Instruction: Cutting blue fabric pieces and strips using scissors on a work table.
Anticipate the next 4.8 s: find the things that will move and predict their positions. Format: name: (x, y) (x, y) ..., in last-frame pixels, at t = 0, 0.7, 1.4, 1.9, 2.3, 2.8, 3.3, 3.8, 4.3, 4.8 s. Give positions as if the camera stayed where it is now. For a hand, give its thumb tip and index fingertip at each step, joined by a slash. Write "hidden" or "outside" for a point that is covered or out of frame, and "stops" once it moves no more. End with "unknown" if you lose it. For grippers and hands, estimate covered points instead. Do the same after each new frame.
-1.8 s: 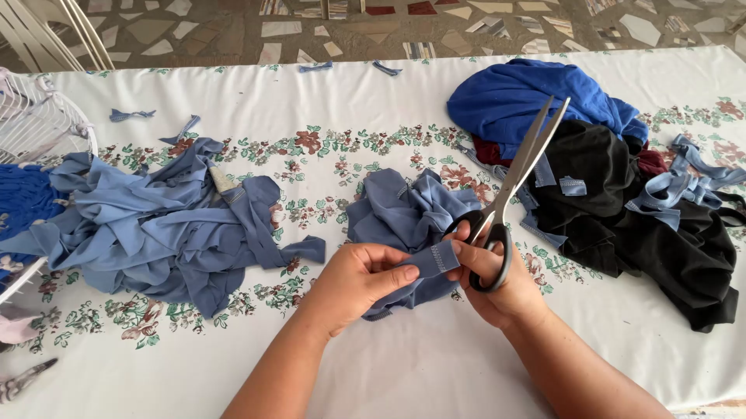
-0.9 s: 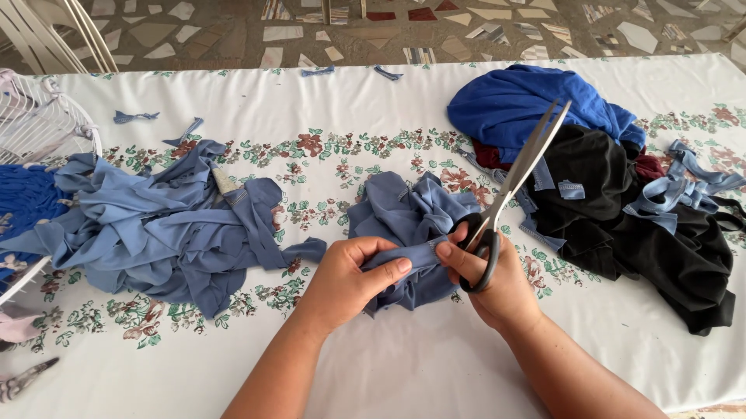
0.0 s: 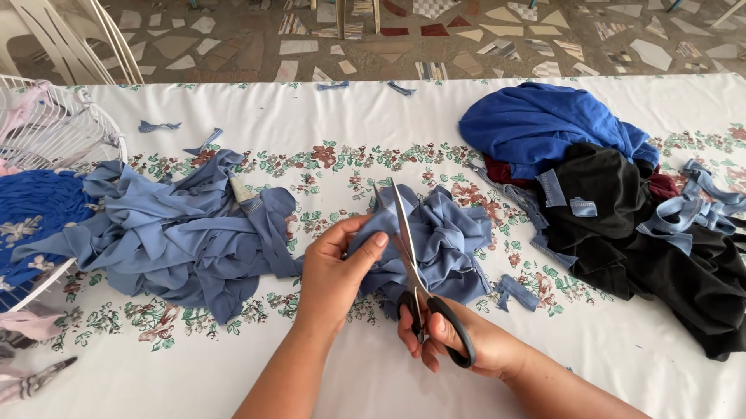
black-handled scissors: (415, 279) (414, 276) (410, 281) (413, 281) (417, 284) (428, 266) (420, 272) (421, 272) (487, 225) (584, 220)
long blue fabric strip: (375, 229) (376, 226) (368, 227) (364, 238) (373, 240) (380, 241) (377, 239) (383, 242) (422, 264) (397, 217)
left hand: (383, 243)/(381, 223) (375, 236)/(380, 230) (359, 229)/(363, 225) (361, 234)/(363, 231) (372, 244)/(377, 243) (375, 239)/(380, 233) (373, 241)/(371, 227) (384, 244)/(381, 230) (416, 265)/(420, 254) (302, 212)/(321, 224)
right hand: (436, 311)/(409, 331) (421, 314)/(422, 330) (412, 320)/(424, 331) (416, 324)/(432, 332) (429, 322)/(431, 330) (429, 311)/(427, 309) (417, 320)/(422, 313) (416, 315)/(428, 317) (439, 284)/(450, 265) (512, 225)/(532, 225)

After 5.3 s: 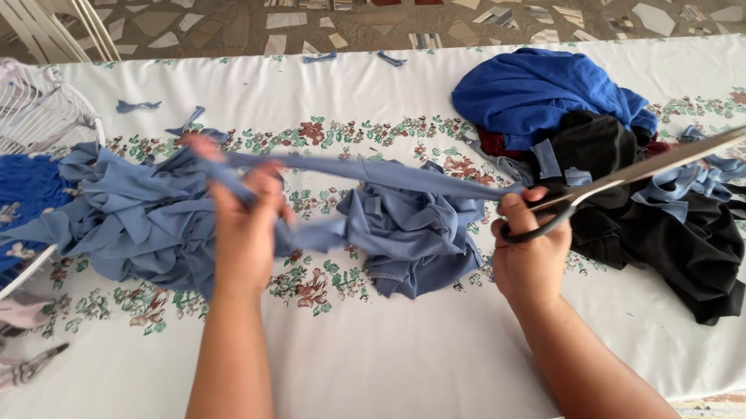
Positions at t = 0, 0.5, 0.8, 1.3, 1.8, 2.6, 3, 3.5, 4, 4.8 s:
black-handled scissors: (579, 194) (507, 192) (567, 168) (479, 192) (468, 210) (456, 215) (469, 178) (444, 210) (442, 211) (467, 199)
long blue fabric strip: (350, 170) (343, 184) (288, 223) (341, 214) (330, 217) (399, 248) (311, 195) (366, 241) (380, 223) (408, 231)
large blue fabric piece: (414, 230) (414, 230) (414, 230) (414, 230) (414, 230) (414, 230) (461, 191) (448, 184) stops
left hand: (270, 173)/(232, 138) (186, 181)/(215, 154) (268, 180)/(232, 163) (322, 204)/(328, 199) (247, 183)/(230, 178) (404, 262)/(407, 239) (287, 188)/(282, 192) (355, 213)/(342, 211) (367, 220)/(349, 235) (414, 246)/(412, 233)
right hand: (507, 193)/(530, 195) (468, 209)/(488, 192) (512, 181)/(539, 178) (435, 231)/(454, 220) (428, 273)/(434, 251) (423, 280)/(432, 254) (446, 216)/(466, 205) (407, 266)/(422, 250) (398, 267)/(415, 248) (426, 247)/(437, 228)

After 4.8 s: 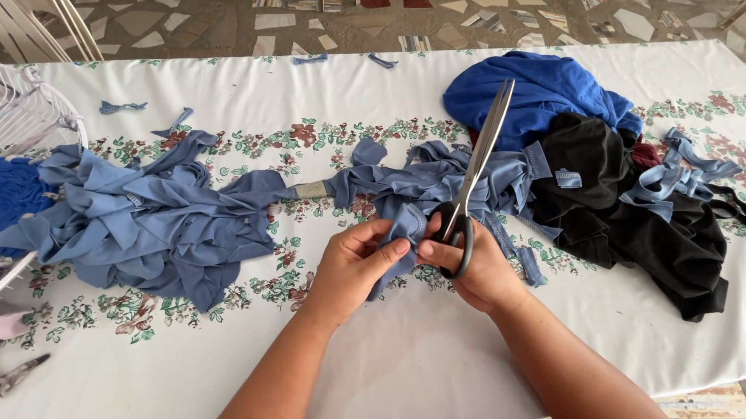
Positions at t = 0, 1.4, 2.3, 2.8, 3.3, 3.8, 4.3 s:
black-handled scissors: (462, 201) (480, 194) (454, 204) (472, 196) (473, 202) (475, 195) (494, 199)
long blue fabric strip: (403, 233) (414, 234) (405, 252) (410, 247) (411, 243) (418, 238) (424, 243)
left hand: (410, 248)/(407, 235) (414, 252)/(402, 237) (398, 232)/(402, 232) (419, 265)/(408, 239) (407, 245)/(404, 242) (421, 258)/(418, 232) (426, 265)/(414, 246)
right hand: (421, 249)/(431, 230) (431, 240)/(445, 224) (430, 234)/(432, 241) (433, 236)/(441, 227) (424, 241)/(440, 231) (432, 229)/(442, 225) (443, 235)/(454, 224)

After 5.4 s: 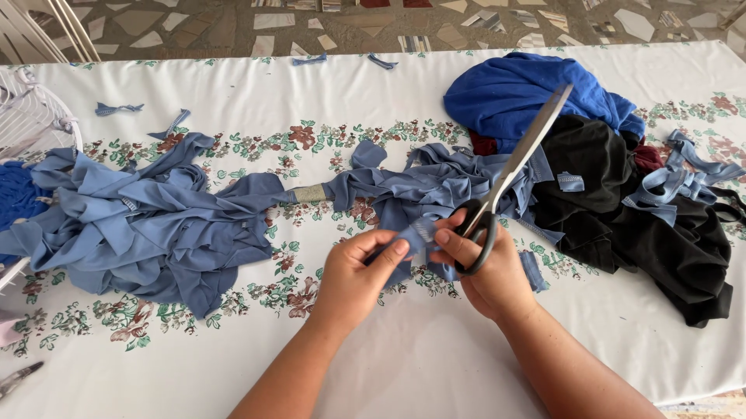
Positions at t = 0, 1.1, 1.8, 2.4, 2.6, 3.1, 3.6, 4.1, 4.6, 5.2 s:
black-handled scissors: (493, 199) (390, 263) (394, 259) (390, 265) (394, 266) (397, 265) (396, 270) (464, 207) (401, 263) (453, 206)
long blue fabric strip: (417, 235) (366, 229) (370, 227) (353, 233) (356, 237) (354, 239) (350, 251) (364, 239) (366, 241) (369, 232)
left hand: (405, 246)/(410, 246) (363, 228)/(363, 219) (366, 229)/(366, 224) (338, 219)/(341, 214) (348, 223)/(349, 220) (342, 225)/(345, 222) (341, 228)/(344, 226) (354, 226)/(358, 218) (353, 227)/(351, 217) (355, 260)/(345, 255)
right hand: (444, 230)/(454, 225) (400, 323)/(389, 314) (392, 308)/(391, 309) (394, 312)/(401, 318) (402, 312)/(398, 314) (405, 312)/(413, 316) (407, 321)/(418, 321) (438, 258)/(428, 245) (393, 315)/(392, 293) (422, 245)/(436, 232)

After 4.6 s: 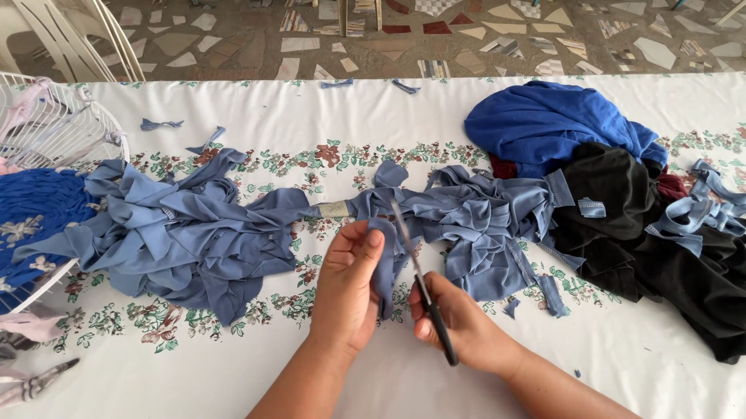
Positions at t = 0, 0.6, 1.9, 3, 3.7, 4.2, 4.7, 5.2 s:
black-handled scissors: (420, 277) (472, 223) (500, 211) (459, 223) (450, 222) (498, 211) (504, 204) (523, 195)
long blue fabric strip: (387, 254) (389, 245) (293, 194) (325, 206) (251, 192) (263, 198) stops
large blue fabric piece: (480, 228) (480, 228) (480, 228) (480, 228) (480, 228) (510, 182) (514, 151) (462, 175)
left hand: (375, 240)/(373, 230) (374, 272)/(364, 267) (253, 207)/(170, 185) (328, 203)/(329, 200) (312, 192)/(309, 176) (446, 205)/(435, 181) (395, 109)/(409, 125) (431, 240)/(400, 217)
right hand: (411, 328)/(411, 306) (441, 260)/(455, 247) (458, 246)/(461, 237) (430, 263)/(441, 252) (428, 266)/(438, 254) (452, 243)/(465, 232) (450, 247)/(471, 231) (484, 217)/(507, 212)

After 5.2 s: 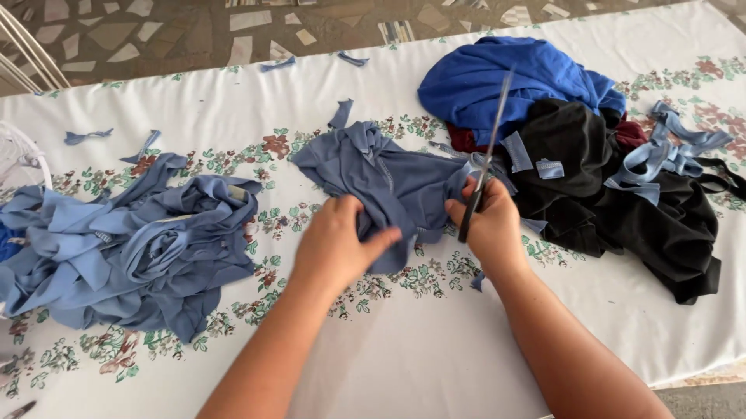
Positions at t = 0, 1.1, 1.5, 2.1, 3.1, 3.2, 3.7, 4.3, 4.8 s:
black-handled scissors: (483, 177) (497, 165) (525, 170) (433, 247) (478, 185) (497, 182) (478, 186) (578, 174) (473, 188)
large blue fabric piece: (390, 186) (371, 211) (399, 232) (383, 168) (387, 242) (399, 240) (365, 253) (385, 221) (353, 243)
left hand: (394, 237)/(360, 215) (341, 306)/(348, 301) (393, 257)/(368, 194) (391, 246)/(398, 249) (356, 210)/(317, 196) (422, 290)/(386, 215) (308, 202)/(356, 184) (237, 197)/(290, 164) (276, 171)/(333, 170)
right hand: (446, 204)/(469, 196) (460, 195)/(480, 187) (487, 229)/(490, 203) (411, 266)/(413, 241) (428, 226)/(440, 217) (454, 219)/(460, 208) (435, 224)/(451, 213) (504, 196)/(522, 186) (435, 228)/(436, 217)

